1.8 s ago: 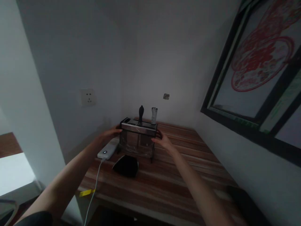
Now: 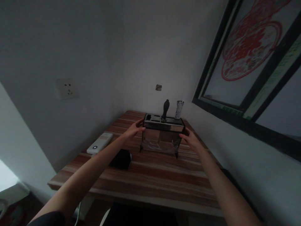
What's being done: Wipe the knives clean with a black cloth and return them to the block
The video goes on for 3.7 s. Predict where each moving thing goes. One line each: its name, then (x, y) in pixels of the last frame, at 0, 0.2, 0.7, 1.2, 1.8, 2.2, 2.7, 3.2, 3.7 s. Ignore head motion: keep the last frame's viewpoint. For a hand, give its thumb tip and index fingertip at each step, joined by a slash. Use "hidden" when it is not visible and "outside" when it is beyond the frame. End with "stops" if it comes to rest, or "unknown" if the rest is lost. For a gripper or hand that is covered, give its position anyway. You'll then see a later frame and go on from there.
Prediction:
black cloth with white underside: (121, 159) (121, 159) (121, 159) (121, 159) (121, 159) (121, 159) (121, 159) (141, 166) (156, 169)
left hand: (145, 129)/(146, 118) (146, 130)/(147, 120) (145, 131)/(146, 121) (146, 130)/(147, 121) (132, 135)/(133, 129) (119, 152)/(121, 146) (120, 157)/(122, 151) (140, 161)/(143, 158) (155, 161)/(157, 158)
right hand: (178, 135)/(178, 126) (179, 136)/(179, 127) (178, 136)/(178, 127) (178, 138)/(178, 129) (188, 137)/(188, 133) (137, 157)/(136, 159) (125, 162)/(129, 157) (144, 159)/(147, 155) (158, 161)/(162, 159)

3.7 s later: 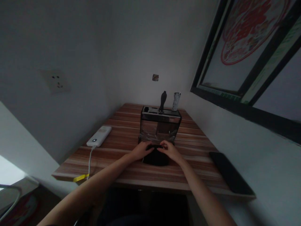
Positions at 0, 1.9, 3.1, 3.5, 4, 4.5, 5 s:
black-handled honing steel: (160, 112) (161, 113) (164, 94) (174, 84) (189, 92) (163, 151) (156, 148)
right hand: (157, 149)/(161, 148) (154, 108)/(159, 111) (162, 80)/(168, 84) (177, 62)/(184, 70) (209, 92)/(209, 92) (172, 171)/(171, 170) (164, 170)/(164, 167)

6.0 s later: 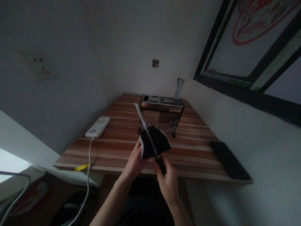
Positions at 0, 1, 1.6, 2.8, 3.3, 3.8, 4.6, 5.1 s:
black cloth with white underside: (154, 142) (154, 144) (153, 145) hidden (153, 148) (154, 148) (154, 144) (151, 142)
black-handled honing steel: (150, 138) (151, 138) (152, 138) (154, 140) (150, 142) (147, 141) (149, 138) (143, 137)
left hand: (148, 145)/(149, 137) (154, 150)/(151, 140) (149, 155)/(149, 147) unknown
right hand: (156, 163)/(154, 160) (156, 163)/(155, 159) (157, 163)/(156, 160) (157, 165)/(157, 161) (156, 166)/(154, 162) (154, 167)/(153, 160) (156, 161)/(155, 154) (155, 157)/(153, 151)

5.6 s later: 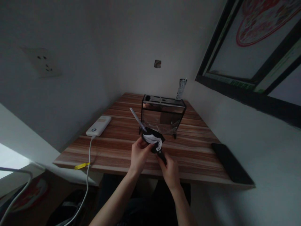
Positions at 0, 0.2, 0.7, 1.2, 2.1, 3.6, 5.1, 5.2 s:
black cloth with white underside: (153, 139) (148, 131) (132, 111) (147, 119) (163, 143) (138, 107) (161, 142) (161, 142)
black-handled honing steel: (148, 136) (148, 136) (147, 134) (152, 135) (157, 132) (149, 132) (156, 131) (156, 131)
left hand: (155, 143)/(152, 137) (150, 135)/(147, 130) (134, 112)/(131, 112) (148, 122)/(146, 118) (164, 147)/(162, 139) (141, 109)/(138, 105) (163, 146)/(159, 141) (163, 146)/(159, 141)

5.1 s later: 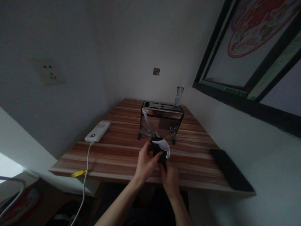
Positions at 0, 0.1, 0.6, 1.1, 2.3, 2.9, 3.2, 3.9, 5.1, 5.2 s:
black cloth with white underside: (160, 148) (160, 148) (159, 143) (145, 122) (148, 126) (160, 144) (159, 147) (158, 143) (150, 120) (152, 123)
left hand: (162, 152)/(158, 147) (161, 152)/(158, 147) (160, 146)/(155, 141) (147, 125)/(143, 119) (151, 128)/(148, 122) (162, 149)/(158, 142) (161, 152)/(157, 144) (159, 145)/(155, 141) (153, 122)/(150, 117) (154, 126)/(151, 121)

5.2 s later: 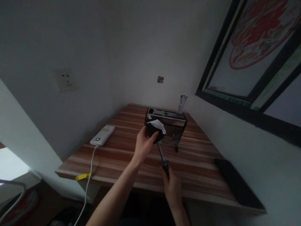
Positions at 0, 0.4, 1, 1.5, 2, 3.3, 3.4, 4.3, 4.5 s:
black cloth with white underside: (156, 130) (161, 144) (163, 153) (161, 148) (150, 126) (156, 132) (157, 135) (164, 155) (164, 151)
left hand: (158, 133)/(155, 127) (163, 148)/(160, 142) (165, 156)/(160, 149) (162, 150)/(158, 145) (152, 128)/(148, 122) (159, 135)/(156, 129) (160, 138)/(157, 132) (166, 158)/(162, 150) (164, 153)/(160, 146)

